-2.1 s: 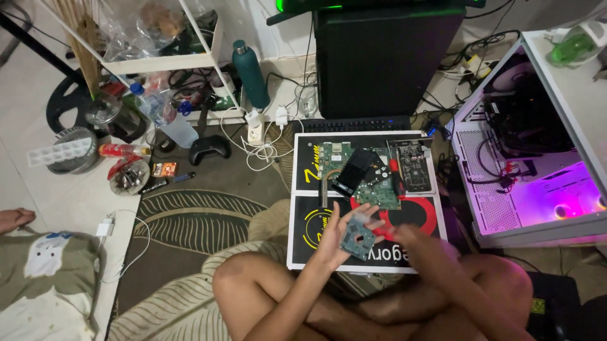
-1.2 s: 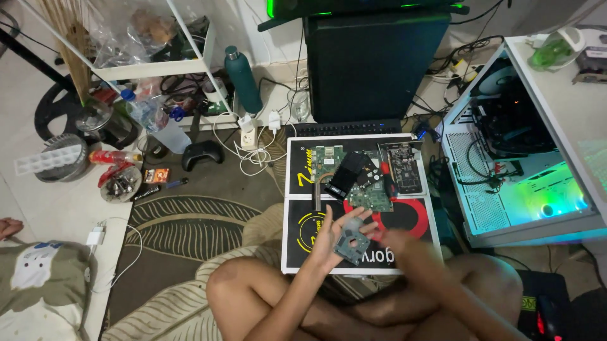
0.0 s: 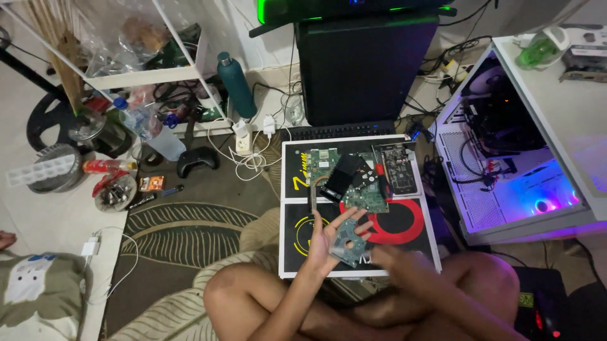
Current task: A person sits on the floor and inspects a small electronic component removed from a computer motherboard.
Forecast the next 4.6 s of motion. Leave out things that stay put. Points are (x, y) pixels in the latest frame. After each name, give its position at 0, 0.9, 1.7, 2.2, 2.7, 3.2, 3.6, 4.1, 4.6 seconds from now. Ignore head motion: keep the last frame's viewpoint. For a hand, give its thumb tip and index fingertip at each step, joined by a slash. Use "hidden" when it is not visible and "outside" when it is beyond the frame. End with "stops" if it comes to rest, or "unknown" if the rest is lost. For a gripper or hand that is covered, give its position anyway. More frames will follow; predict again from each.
small blue-green circuit board: (348, 243) (369, 233) (370, 250) stops
red and white toothbrush: (372, 248) (386, 216) (386, 248) (405, 227) (397, 225) (389, 244) (392, 234) (397, 221) (395, 229)
left hand: (312, 211)/(355, 207) (354, 234)/(373, 223) (369, 249)/(373, 244) (371, 254)/(373, 256) (369, 256)/(373, 256) (369, 255)/(372, 253) (370, 258)/(372, 257) (374, 257)/(373, 256) (375, 257)/(373, 255)
right hand: (391, 263)/(370, 252) (383, 240)/(386, 241) (393, 248)/(402, 247) (407, 234)/(415, 236) (398, 235)/(413, 234) (397, 238)/(408, 241) (395, 240)/(407, 237) (398, 230)/(411, 228) (398, 235)/(417, 234)

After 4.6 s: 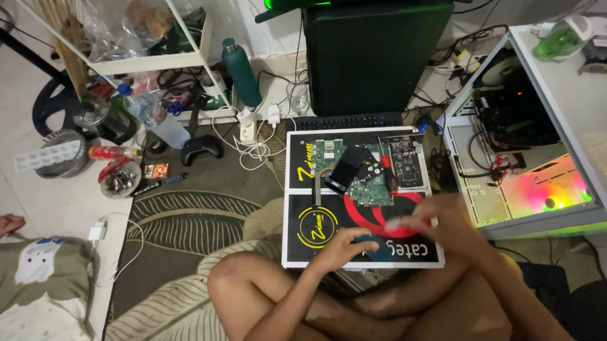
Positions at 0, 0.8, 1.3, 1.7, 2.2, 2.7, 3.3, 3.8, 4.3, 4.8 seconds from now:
red and white toothbrush: (399, 223) (403, 227) (397, 241) (396, 237) (402, 220) (397, 222) (397, 223) (395, 221) (391, 228) (385, 238)
right hand: (402, 229)/(421, 228) (407, 231)/(420, 230) (403, 235)/(412, 236) (397, 239)/(411, 237) (405, 230)/(413, 230) (399, 228)/(415, 226) (398, 231)/(412, 227) (394, 227)/(412, 224) (395, 228)/(411, 224) (385, 233)/(404, 231)

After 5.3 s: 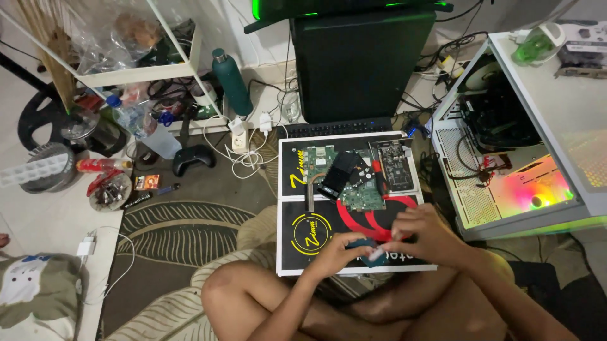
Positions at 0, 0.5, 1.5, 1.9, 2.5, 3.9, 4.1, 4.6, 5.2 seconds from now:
small blue-green circuit board: (368, 252) (370, 252) (358, 233) (360, 233) (359, 233) (352, 234) stops
red and white toothbrush: (382, 250) (390, 246) (377, 231) (369, 247) (378, 226) (363, 248) (364, 229) (363, 225) (357, 238)
left hand: (371, 251)/(369, 251) (373, 251)/(370, 252) (355, 227)/(364, 222) (354, 229)/(363, 222) (351, 227)/(361, 218) (333, 215)/(359, 209) (328, 214)/(363, 212) (326, 214)/(364, 212) (321, 212)/(360, 213)
right hand: (386, 242)/(403, 237) (393, 244)/(410, 240) (401, 254)/(397, 242) (399, 256)/(393, 247) (398, 254)/(388, 238) (388, 265)/(362, 243) (394, 262)/(366, 236) (388, 255)/(365, 233) (388, 259)/(362, 240)

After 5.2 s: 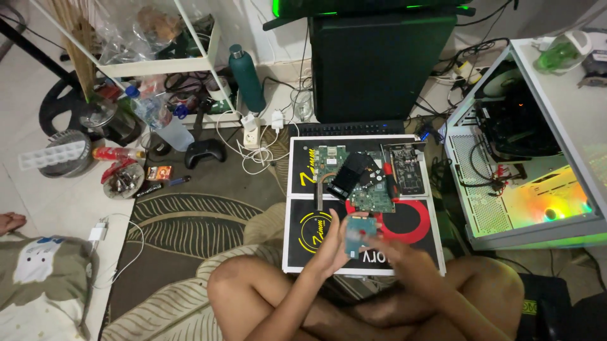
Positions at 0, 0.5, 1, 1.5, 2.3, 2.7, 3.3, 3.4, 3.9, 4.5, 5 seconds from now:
small blue-green circuit board: (360, 235) (358, 235) (360, 236) (359, 237) (344, 236) (356, 241) (355, 235) stops
red and white toothbrush: (363, 238) (376, 230) (373, 226) (371, 225) (362, 261) (359, 225) (365, 243) (366, 230) (368, 224) (351, 241) (353, 239)
left hand: (329, 210)/(367, 213) (326, 210)/(363, 212) (327, 211)/(369, 212) (327, 210)/(370, 210) (309, 210)/(349, 201) (341, 212)/(372, 218) (339, 212)/(360, 214) (342, 213)/(363, 213) (344, 214)/(365, 212) (322, 209)/(365, 209) (323, 209)/(371, 209)
right hand: (394, 261)/(368, 240) (405, 265)/(381, 240) (401, 258)/(377, 231) (392, 252)/(373, 225) (351, 264)/(357, 248) (368, 257)/(371, 241) (385, 264)/(378, 252) (386, 264)/(380, 251) (388, 257)/(378, 243) (381, 258)/(373, 245) (382, 255)/(374, 240)

